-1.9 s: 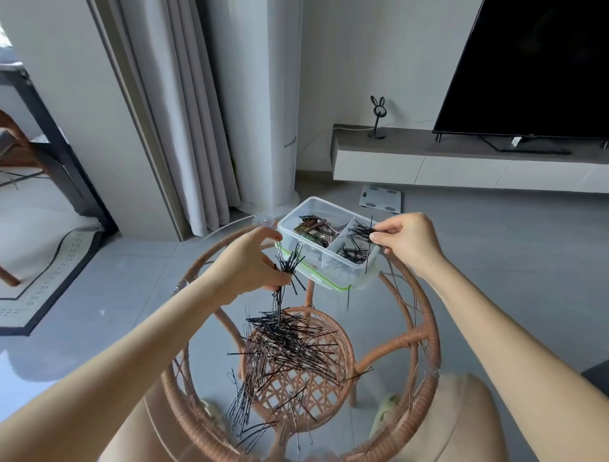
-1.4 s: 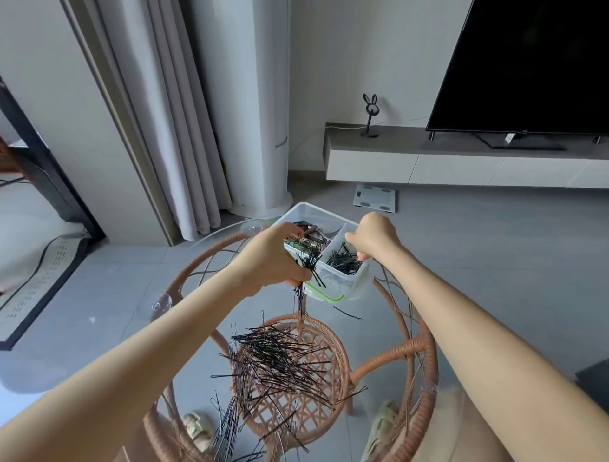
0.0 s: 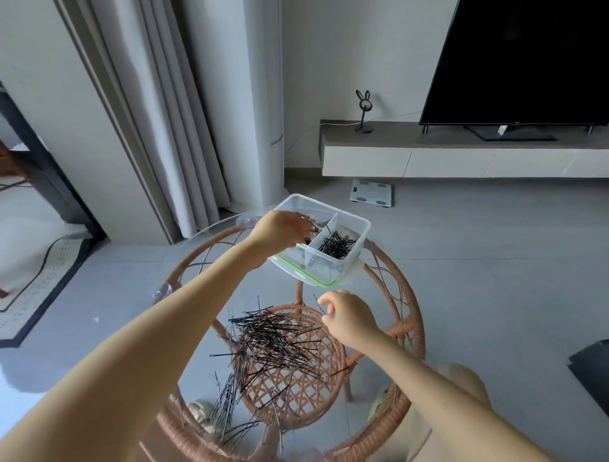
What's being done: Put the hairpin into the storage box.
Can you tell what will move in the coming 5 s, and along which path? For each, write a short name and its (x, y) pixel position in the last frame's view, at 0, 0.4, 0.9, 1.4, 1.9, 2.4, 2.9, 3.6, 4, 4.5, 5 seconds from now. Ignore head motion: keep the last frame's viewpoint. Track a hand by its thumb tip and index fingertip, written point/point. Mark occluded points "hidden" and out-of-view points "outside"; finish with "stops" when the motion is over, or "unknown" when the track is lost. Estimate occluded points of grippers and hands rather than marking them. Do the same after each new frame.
bunch of black hairpins: (271, 343) (271, 343) (278, 355) (274, 352) (273, 347) (276, 341) (270, 342) (292, 253) (335, 224) (275, 342) (275, 342)
left hand: (298, 238)/(315, 235) (254, 308)/(258, 297) (267, 343)/(271, 321) (247, 414)/(235, 402) (253, 377)/(223, 337) (250, 363)/(242, 358) (231, 331)/(230, 325) (286, 244)/(285, 244) (324, 222)/(326, 228) (336, 225)/(328, 235) (241, 309)/(240, 299)
right hand: (326, 311)/(320, 299) (304, 331)/(295, 321) (307, 359)/(305, 359) (261, 405)/(289, 416) (272, 419)/(290, 320) (294, 351)/(292, 328) (320, 317)/(323, 301) (331, 226)/(341, 229) (365, 229)/(367, 233) (374, 231)/(370, 243) (324, 334)/(332, 333)

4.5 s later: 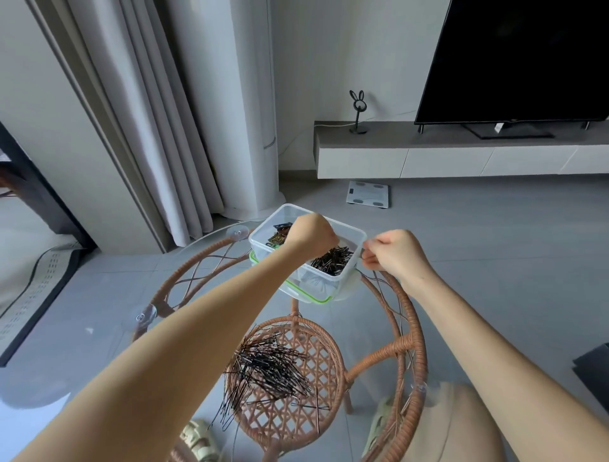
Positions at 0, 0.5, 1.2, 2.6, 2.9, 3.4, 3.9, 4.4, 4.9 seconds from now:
bunch of black hairpins: (269, 369) (269, 369) (262, 366) (240, 326) (269, 276) (340, 254) (265, 379) (274, 384) (269, 382)
left hand: (330, 239)/(323, 249) (230, 334)/(230, 321) (247, 404)/(219, 373) (234, 333)/(236, 319) (266, 279)/(267, 268) (343, 247)/(338, 249) (296, 266)/(304, 271) (262, 364)/(266, 338) (232, 399)/(248, 365)
right hand: (371, 244)/(368, 257) (320, 360)/(329, 357) (279, 350)/(306, 328) (337, 291)/(346, 276) (333, 249)/(343, 247) (369, 249)/(372, 270) (347, 320)/(345, 326) (301, 389)/(292, 371) (301, 411)/(294, 384)

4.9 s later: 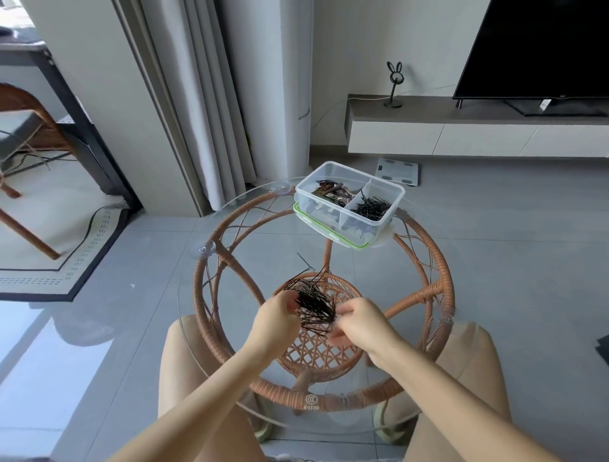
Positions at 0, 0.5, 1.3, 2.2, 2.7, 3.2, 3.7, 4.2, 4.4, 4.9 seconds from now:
bunch of black hairpins: (314, 305) (306, 300) (304, 301) (361, 258) (373, 195) (373, 208) (307, 294) (312, 293) (324, 299) (322, 301)
left hand: (286, 310)/(297, 289) (319, 336)/(291, 283) (299, 308)/(297, 287) (299, 260)/(296, 265) (361, 195)/(359, 196) (365, 191)/(367, 200) (304, 219)/(309, 221) (301, 284)/(292, 262) (312, 281)/(306, 262) (308, 262)/(315, 250)
right hand: (343, 326)/(335, 309) (312, 260)/(310, 245) (310, 310)/(305, 279) (365, 267)/(363, 268) (378, 204)/(385, 206) (387, 201)/(378, 206) (397, 224)/(388, 230) (329, 286)/(326, 277) (347, 264)/(342, 248) (346, 294)/(327, 277)

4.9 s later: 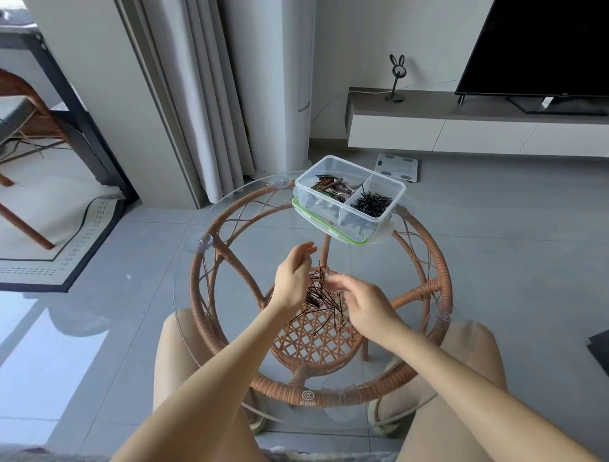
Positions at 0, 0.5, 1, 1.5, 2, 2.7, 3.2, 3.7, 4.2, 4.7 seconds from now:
bunch of black hairpins: (321, 297) (310, 294) (306, 287) (315, 291) (334, 236) (379, 197) (316, 292) (313, 294) (321, 287) (309, 288)
left hand: (306, 258)/(314, 246) (318, 324)/(296, 292) (307, 302)/(299, 265) (301, 285)/(302, 285) (313, 248)/(316, 251) (365, 197)/(363, 198) (322, 211)/(323, 224) (305, 308)/(292, 285) (290, 296)/(305, 297) (288, 302)/(294, 303)
right hand: (344, 291)/(326, 273) (319, 304)/(327, 273) (313, 301)/(300, 252) (328, 284)/(320, 278) (357, 236)/(355, 230) (382, 195)/(383, 198) (388, 259)/(391, 246) (365, 287)/(366, 286) (340, 259)/(357, 261) (334, 292)/(326, 274)

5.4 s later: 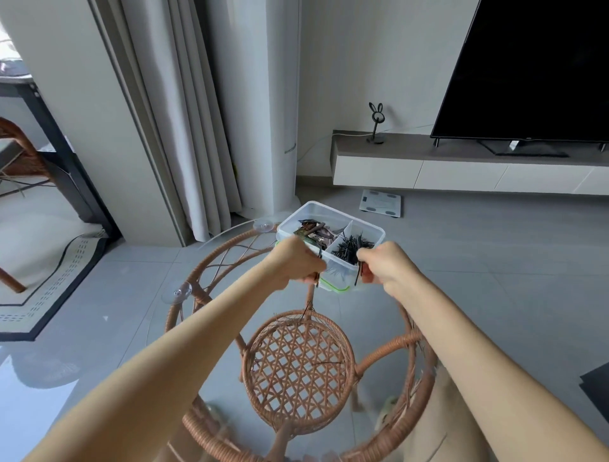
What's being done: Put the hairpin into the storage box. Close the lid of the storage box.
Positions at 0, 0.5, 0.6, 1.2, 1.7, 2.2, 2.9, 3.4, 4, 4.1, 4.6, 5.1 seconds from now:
clear plastic storage box: (330, 243) (330, 243) (330, 243) (330, 243) (330, 243) (330, 243) (331, 242) (332, 244) (296, 319) stops
green-rimmed lid with flower print: (331, 274) (331, 274) (331, 274) (331, 274) (331, 274) (331, 274) (331, 274) (331, 274) (331, 274) (331, 274) (322, 250) (332, 216)
left hand: (315, 266)/(317, 270) (338, 232)/(342, 240) (328, 232)/(328, 243) (302, 317)/(277, 319) (279, 326)/(282, 320) (314, 261)/(311, 265) (308, 310)/(300, 306) (290, 272)/(286, 283) (298, 308)/(292, 309) (286, 301)/(281, 307) (226, 311)/(257, 278) (252, 282)/(244, 261)
right hand: (358, 258)/(359, 260) (368, 236)/(368, 241) (351, 258)/(352, 266) (329, 339)/(331, 340) (349, 306)/(352, 311) (379, 239)/(375, 245) (354, 257)/(364, 240) (352, 269)/(365, 273) (335, 364)/(339, 352) (348, 353)/(339, 329) (385, 289)/(372, 284) (384, 176)/(383, 183)

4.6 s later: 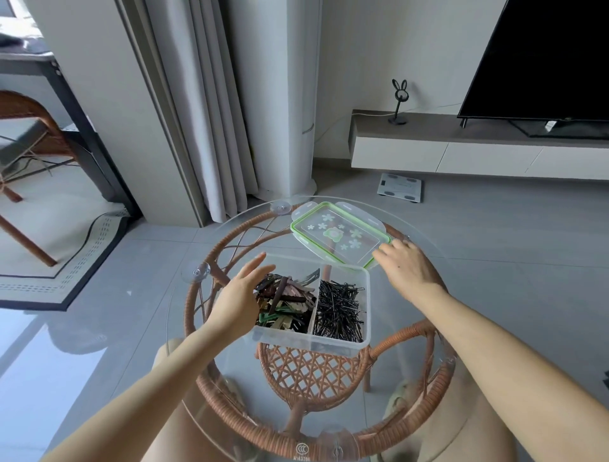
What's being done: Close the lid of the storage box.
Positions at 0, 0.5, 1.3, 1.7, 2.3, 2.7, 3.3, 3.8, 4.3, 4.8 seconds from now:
green-rimmed lid with flower print: (340, 234) (354, 199) (302, 293) (303, 293) (302, 293) (301, 292) (297, 289) (309, 302) (311, 297) (313, 308)
left hand: (243, 292)/(274, 261) (269, 264)/(262, 243) (249, 288)/(241, 295) (251, 289)/(243, 295) (249, 282)/(232, 291) (248, 281)/(234, 306) (255, 278)/(242, 316) (278, 285)/(240, 319) (283, 292)/(264, 335) (283, 294)/(271, 343)
right hand: (404, 276)/(391, 270) (413, 156)/(411, 164) (373, 283)/(381, 293) (376, 285)/(380, 295) (367, 281)/(382, 315) (355, 289)/(378, 309) (350, 291)/(352, 321) (338, 278)/(368, 294) (341, 274)/(362, 297) (337, 298)/(355, 315)

